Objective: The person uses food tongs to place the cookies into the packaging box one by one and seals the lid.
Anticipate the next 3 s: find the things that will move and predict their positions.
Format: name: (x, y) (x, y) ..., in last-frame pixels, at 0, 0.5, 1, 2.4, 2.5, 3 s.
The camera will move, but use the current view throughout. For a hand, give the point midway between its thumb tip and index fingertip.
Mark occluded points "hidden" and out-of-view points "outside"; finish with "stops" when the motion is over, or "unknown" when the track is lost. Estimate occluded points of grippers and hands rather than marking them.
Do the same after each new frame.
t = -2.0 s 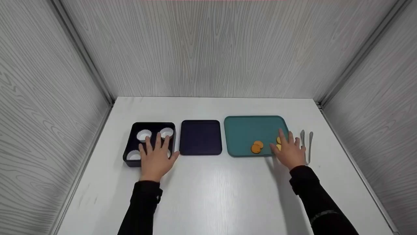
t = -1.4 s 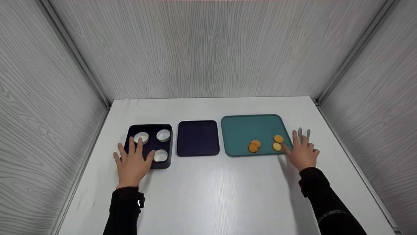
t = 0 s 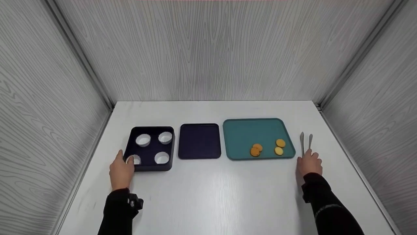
metal food tongs: (306, 148) (306, 147) (305, 150) (299, 135) (297, 135) (291, 133)
left hand: (123, 151) (125, 154) (127, 156) (125, 161) (125, 161) (127, 152)
right hand: (301, 152) (301, 154) (301, 157) (299, 144) (298, 144) (292, 143)

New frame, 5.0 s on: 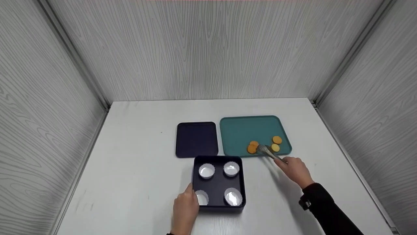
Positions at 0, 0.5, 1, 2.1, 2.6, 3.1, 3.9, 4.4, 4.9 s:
metal food tongs: (272, 153) (269, 153) (263, 154) (256, 148) (254, 148) (253, 148) (256, 151) (251, 164) (249, 170)
round orange cookie: (251, 149) (251, 149) (246, 147) (242, 144) (240, 143) (240, 143) (241, 145) (235, 159) (232, 167)
round orange cookie: (254, 144) (254, 144) (250, 143) (246, 139) stops
left hand: (190, 184) (194, 187) (196, 188) (196, 176) stops
right hand: (275, 161) (274, 159) (269, 159) (260, 154) (255, 153) (257, 154) (261, 158) (259, 170) (254, 174)

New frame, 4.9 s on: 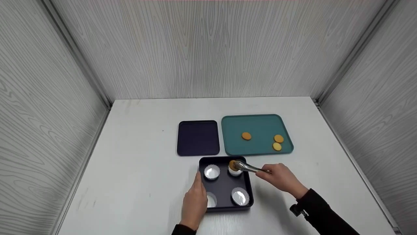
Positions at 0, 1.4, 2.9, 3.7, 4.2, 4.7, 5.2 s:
metal food tongs: (250, 168) (255, 162) (293, 150) (288, 151) (287, 153) (285, 154) (283, 153)
right hand: (256, 173) (260, 167) (294, 158) (291, 159) (291, 160) (288, 159) (286, 160)

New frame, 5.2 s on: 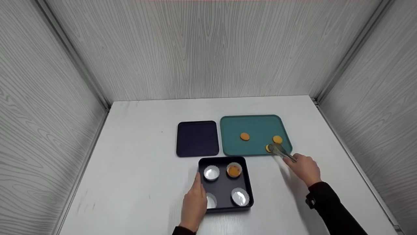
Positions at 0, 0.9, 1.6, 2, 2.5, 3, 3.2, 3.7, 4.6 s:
metal food tongs: (282, 153) (276, 152) (278, 153) (277, 154) (272, 154) (265, 154) (262, 152) (258, 152) (257, 153)
round yellow cookie: (269, 148) (264, 150) (262, 151) (262, 151) (255, 151) (247, 151) stops
right hand: (286, 159) (281, 158) (282, 161) (281, 158) (276, 157) (269, 160) (269, 159) (261, 158) (262, 159)

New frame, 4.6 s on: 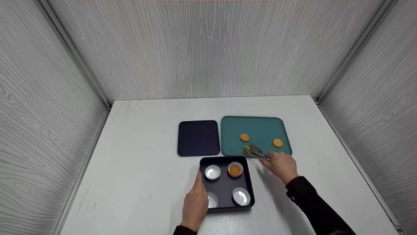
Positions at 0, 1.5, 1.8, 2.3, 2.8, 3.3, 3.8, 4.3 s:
metal food tongs: (258, 153) (259, 151) (259, 149) (246, 153) (231, 166) (225, 172) stops
round yellow cookie: (247, 151) (248, 146) (248, 144) (231, 149) (216, 162) (212, 172) (211, 174) (210, 177)
right hand: (264, 159) (265, 158) (267, 156) (255, 161) (240, 171) (229, 176) (231, 178) (230, 175)

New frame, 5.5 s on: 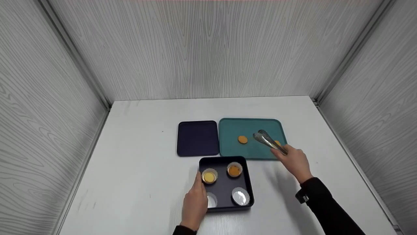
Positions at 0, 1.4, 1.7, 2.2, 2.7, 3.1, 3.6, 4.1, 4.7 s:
metal food tongs: (271, 142) (288, 148) (286, 149) (285, 150) (284, 149) (281, 151) (281, 150) (279, 147) (266, 149)
round golden cookie: (278, 143) (278, 143) (276, 144) (275, 144) (273, 144) (271, 145) (271, 142) (268, 138) (252, 140)
right hand: (275, 151) (290, 156) (290, 157) (289, 158) (287, 157) (285, 159) (286, 158) (283, 155) (273, 156)

